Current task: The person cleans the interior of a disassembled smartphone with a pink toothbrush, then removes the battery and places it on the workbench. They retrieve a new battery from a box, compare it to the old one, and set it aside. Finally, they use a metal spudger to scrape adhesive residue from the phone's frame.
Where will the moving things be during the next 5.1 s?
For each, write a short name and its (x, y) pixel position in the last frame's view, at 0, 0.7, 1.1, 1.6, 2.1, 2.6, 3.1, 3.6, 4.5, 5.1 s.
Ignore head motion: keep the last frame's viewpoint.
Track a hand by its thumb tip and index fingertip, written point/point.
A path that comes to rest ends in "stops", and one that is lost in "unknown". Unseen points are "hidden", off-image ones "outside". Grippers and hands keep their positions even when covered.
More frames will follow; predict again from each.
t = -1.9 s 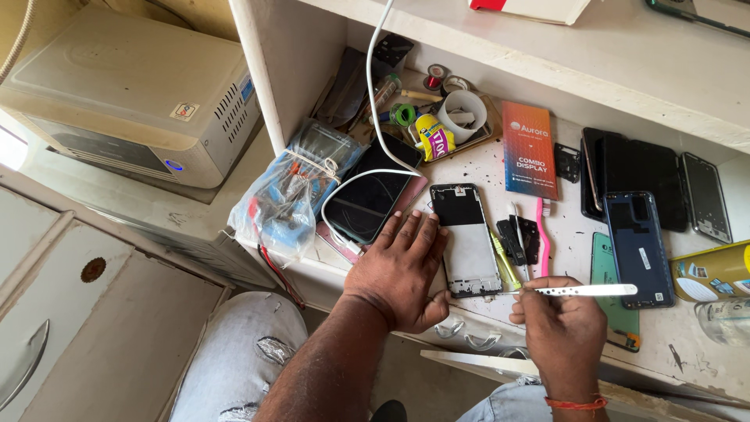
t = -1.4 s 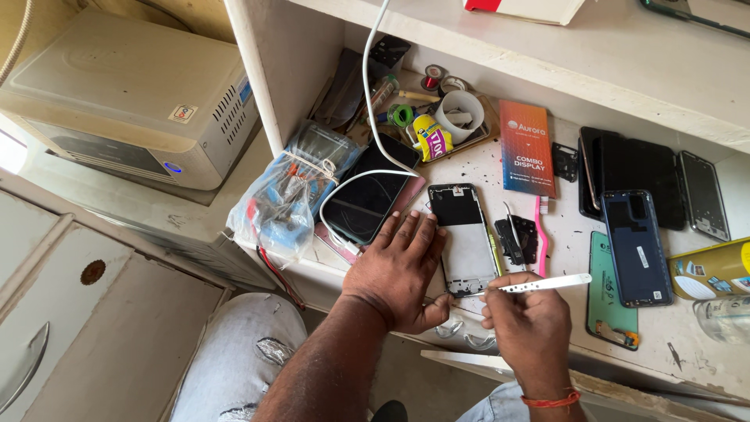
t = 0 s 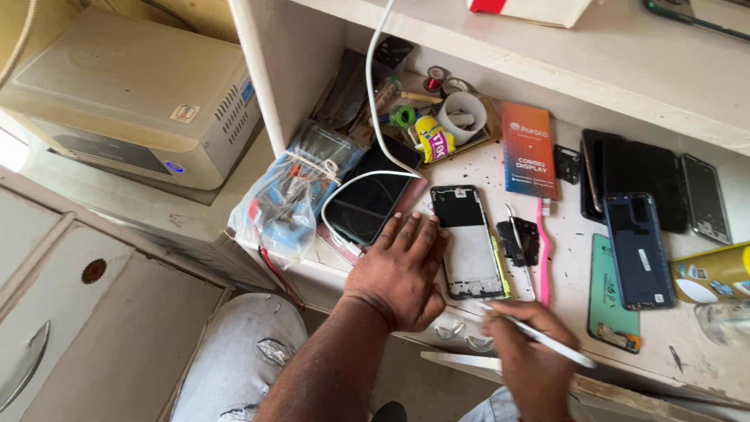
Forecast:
metal tweezers: (537, 335) (570, 321) (574, 304) (549, 286) (518, 303) (506, 332) (510, 332) (511, 337) (509, 331) (498, 335)
left hand: (433, 291)/(438, 230) (440, 297)/(437, 229) (447, 299)/(438, 230) (447, 299)/(437, 230) (446, 300)/(436, 230) (438, 304)/(436, 229) stops
right hand: (494, 317)/(494, 304) (523, 307)/(524, 294) (529, 297)/(531, 289) (517, 293)/(518, 291) (482, 303)/(480, 297) (474, 319)/(471, 306) (475, 313)/(472, 301) (478, 324)/(478, 310) (478, 319)/(475, 308) (467, 318)/(466, 305)

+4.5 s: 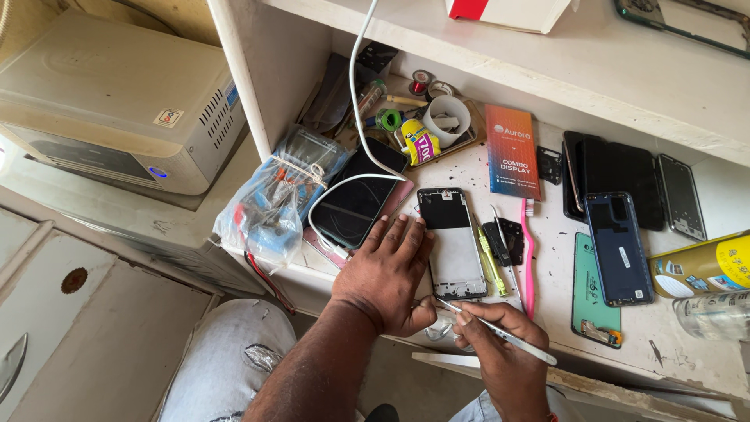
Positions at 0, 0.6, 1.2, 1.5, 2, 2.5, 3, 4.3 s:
metal tweezers: (496, 331) (485, 335) (473, 314) (480, 318) (472, 311) (469, 309) (478, 317) (462, 278)
left hand: (428, 303)/(424, 231) (426, 304)/(422, 232) (429, 303)/(422, 233) (432, 303)/(423, 233) (428, 299)/(424, 226) (434, 295)/(421, 227) (431, 295)/(410, 255) (431, 297)/(415, 246)
right hand: (466, 319)/(462, 308) (455, 319)/(453, 305) (444, 294)/(447, 280) (451, 298)/(452, 286) (444, 290)/(447, 281) (442, 291)/(445, 280) (448, 295)/(451, 286) (439, 262)/(441, 250)

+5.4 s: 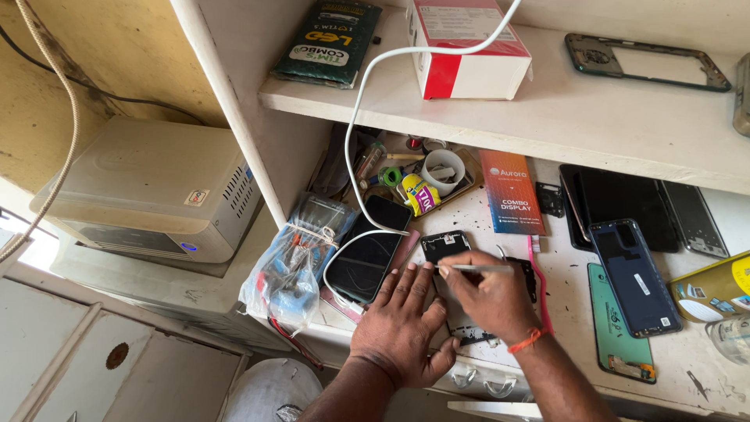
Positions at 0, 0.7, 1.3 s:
metal tweezers: (473, 268) (481, 249) (479, 251)
right hand: (446, 273)/(443, 265) (453, 241)/(454, 238) (452, 240)/(452, 238)

